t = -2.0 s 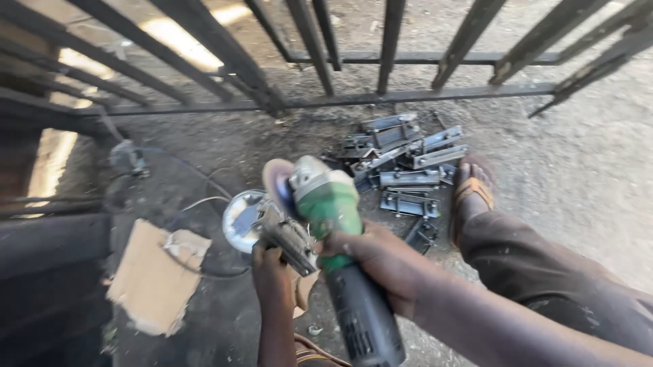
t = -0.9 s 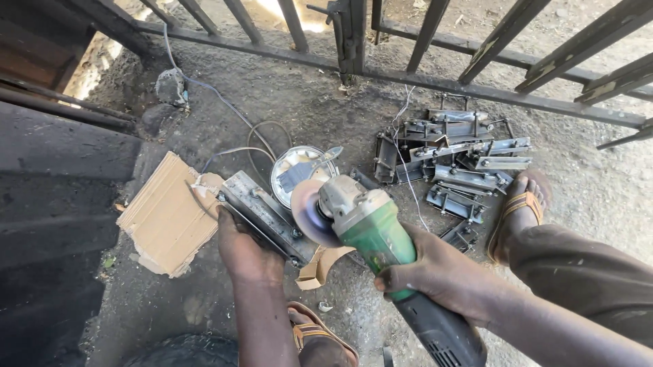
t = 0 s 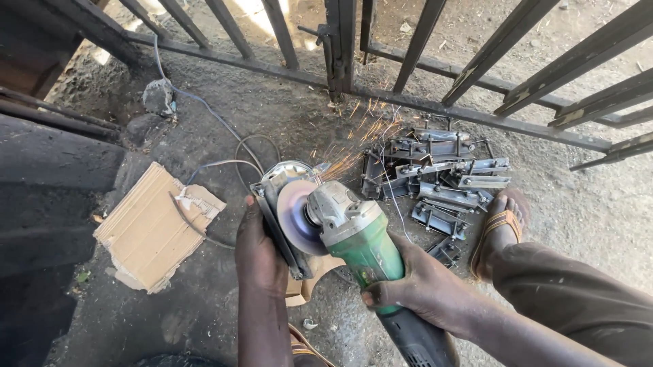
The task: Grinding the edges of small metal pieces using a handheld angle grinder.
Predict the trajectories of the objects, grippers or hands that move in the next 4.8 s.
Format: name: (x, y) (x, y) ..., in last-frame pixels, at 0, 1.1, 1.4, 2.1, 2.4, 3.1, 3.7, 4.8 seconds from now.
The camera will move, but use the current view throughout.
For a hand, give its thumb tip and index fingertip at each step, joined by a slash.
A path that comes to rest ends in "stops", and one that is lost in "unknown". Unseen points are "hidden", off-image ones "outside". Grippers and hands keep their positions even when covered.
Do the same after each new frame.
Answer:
green and black angle grinder: (375, 267) (373, 276) (368, 276) (369, 280) (371, 278) (374, 273) (374, 241) (376, 250)
steel bracket with bolts: (279, 229) (272, 232) (264, 226) (259, 225) (260, 229) (268, 238) (284, 242) (285, 246)
left hand: (251, 199)/(273, 187) (242, 204)/(265, 192) (235, 205)/(262, 186) (230, 206)/(255, 191) (226, 204)/(254, 195) (240, 206)/(264, 194) (261, 208)/(276, 208) (253, 214)/(267, 215)
right hand: (366, 297)/(357, 257) (367, 307)/(355, 269) (363, 309)/(355, 277) (365, 318)/(345, 269) (362, 310)/(354, 274) (367, 306)/(351, 259) (370, 280)/(367, 223) (369, 288)/(365, 231)

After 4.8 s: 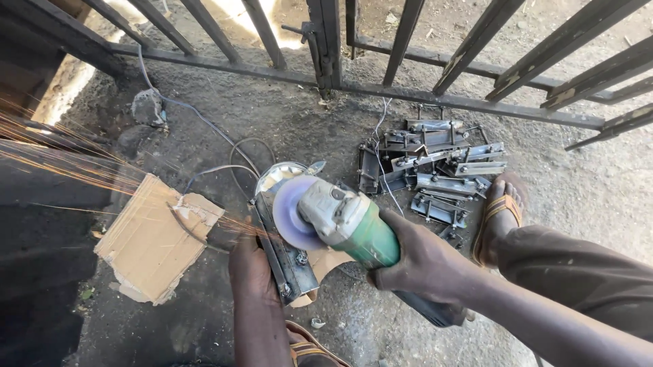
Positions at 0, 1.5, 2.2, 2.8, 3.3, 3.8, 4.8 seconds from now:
green and black angle grinder: (375, 245) (379, 261) (380, 266) (390, 245) (381, 243) (382, 249) (386, 258)
steel bracket with bolts: (285, 248) (236, 222) (234, 220) (242, 219) (255, 232) (271, 239) (249, 234)
left hand: (249, 218)/(264, 217) (184, 220)/(201, 194) (184, 226)/(193, 197) (169, 232)/(202, 199) (218, 215)/(224, 220) (237, 209)/(250, 224) (204, 223)/(212, 216)
right hand: (371, 283)/(364, 226) (376, 296)/(378, 248) (378, 306)/(372, 255) (376, 277)/(388, 226) (377, 280)/(387, 230) (382, 279)/(380, 229) (395, 294)/(397, 256)

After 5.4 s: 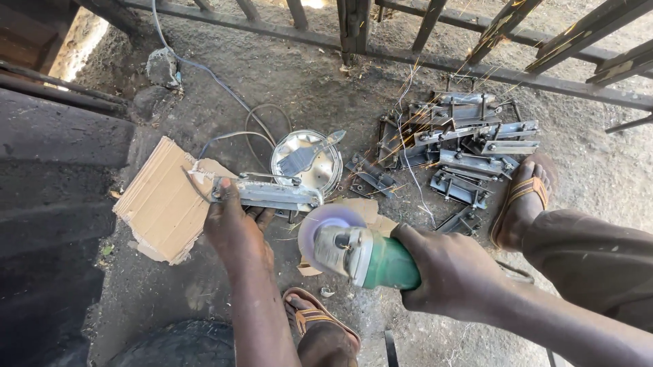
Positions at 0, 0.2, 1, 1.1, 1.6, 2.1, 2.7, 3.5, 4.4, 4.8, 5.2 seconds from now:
green and black angle grinder: (394, 265) (395, 261) (432, 190) (433, 187) (420, 194) (427, 188) (416, 212) (429, 214) (419, 219) stops
steel bracket with bolts: (267, 194) (260, 194) (310, 221) (326, 226) (336, 241) (326, 220) (295, 189) (306, 165) stops
left hand: (224, 182)/(235, 180) (213, 184)/(224, 182) (284, 181)/(303, 183) (303, 181)/(320, 192) (323, 188)/(339, 191) (297, 178)/(320, 191) (253, 187)/(265, 176) (269, 186)/(274, 173) (277, 186)/(273, 174) (282, 187)/(283, 175) (283, 183)/(292, 167)
right hand: (412, 295)/(404, 253) (410, 292)/(402, 247) (421, 225)/(430, 189) (420, 223)/(433, 191) (417, 230)/(416, 185) (418, 219)/(427, 178) (405, 238)/(404, 207) (416, 229)/(409, 211) (415, 242)/(402, 219) (415, 246)/(394, 217) (417, 248)/(398, 221)

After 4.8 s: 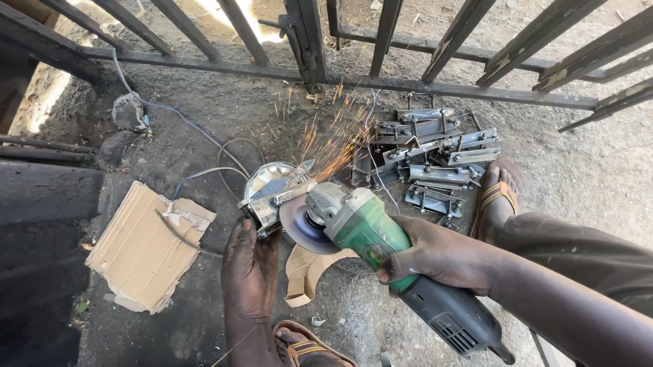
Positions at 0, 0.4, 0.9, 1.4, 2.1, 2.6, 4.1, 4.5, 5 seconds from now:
green and black angle grinder: (384, 245) (385, 247) (386, 248) (382, 256) (388, 248) (384, 249) (398, 228) stops
steel bracket with bolts: (276, 203) (278, 204) (277, 202) (275, 203) (263, 204) (254, 209) (246, 207) (259, 226) (296, 297)
left hand: (251, 226)/(252, 213) (251, 222)/(260, 205) (246, 226)/(250, 216) (249, 226)/(248, 212) (222, 230)/(232, 208) (207, 234)/(209, 220) (181, 237)/(196, 196) (229, 222)/(231, 219) (304, 278)/(281, 282)
right hand: (381, 275)/(362, 245) (383, 277)/(367, 248) (381, 276)/(368, 250) (384, 289)/(366, 262) (384, 279)/(367, 244) (380, 278)/(370, 247) (384, 244)/(385, 222) (379, 240)/(385, 223) (379, 239)/(385, 220)

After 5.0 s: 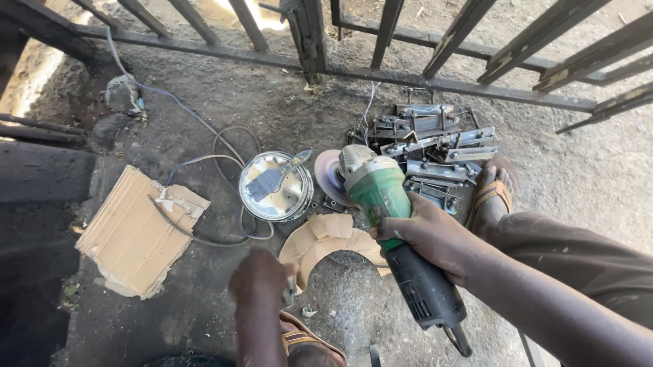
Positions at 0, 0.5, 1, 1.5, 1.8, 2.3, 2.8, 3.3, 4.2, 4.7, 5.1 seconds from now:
green and black angle grinder: (392, 219) (395, 209) (410, 200) (383, 217) (369, 238) (362, 245) (363, 248) (361, 245) (367, 234) (365, 238) (364, 248)
steel bracket with bolts: (288, 288) (310, 276) (253, 180) (250, 214) (263, 219) (264, 222) (266, 226) (283, 252) (273, 234) (276, 240) (269, 241)
left hand: (297, 270)/(273, 273) (301, 265)/(293, 282) (277, 218)/(271, 202) (198, 209)/(229, 198) (224, 203)/(251, 186) (230, 199)/(254, 183) (234, 202)/(261, 188) (251, 203)/(269, 188) (238, 203)/(263, 198) (242, 204)/(265, 200) (236, 206)/(259, 190)
right hand: (374, 233)/(381, 215) (378, 225)/(381, 207) (392, 206)/(398, 187) (373, 249)/(377, 200) (363, 270)/(355, 207) (358, 282)/(342, 226) (357, 282)/(342, 237) (352, 281)/(340, 220) (358, 264)/(348, 215) (359, 279)/(352, 216) (357, 287)/(345, 240)

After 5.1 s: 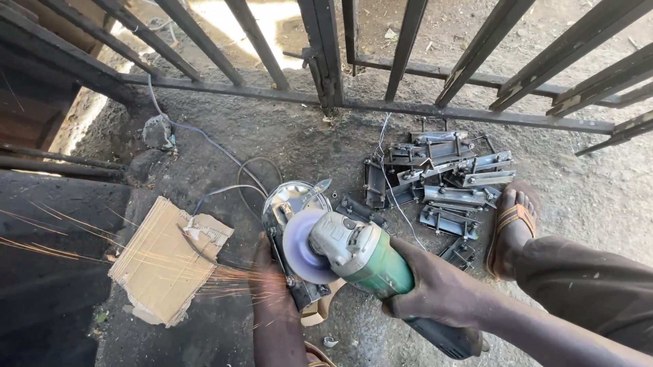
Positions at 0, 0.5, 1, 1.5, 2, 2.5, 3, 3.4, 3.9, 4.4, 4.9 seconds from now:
steel bracket with bolts: (294, 267) (295, 274) (287, 275) (296, 280) (293, 282) (293, 275) (285, 273) (272, 250) (246, 248) (245, 251) (248, 253)
left hand: (264, 233)/(284, 218) (262, 234)/(282, 225) (261, 235)/(286, 222) (265, 236)/(286, 225) (265, 238)/(296, 228) (260, 240)/(279, 229) (257, 242)/(279, 233) (237, 241)/(257, 221) (225, 232)/(228, 224) (233, 231)/(220, 234) (236, 231)/(228, 235)
right hand: (383, 313)/(368, 265) (380, 308)/(367, 252) (383, 321)/(362, 268) (383, 313)/(369, 269) (389, 318)/(367, 272) (388, 314)/(370, 260) (387, 313)/(369, 262) (391, 303)/(383, 261) (387, 308)/(384, 246) (391, 301)/(390, 260) (390, 307)/(394, 272)

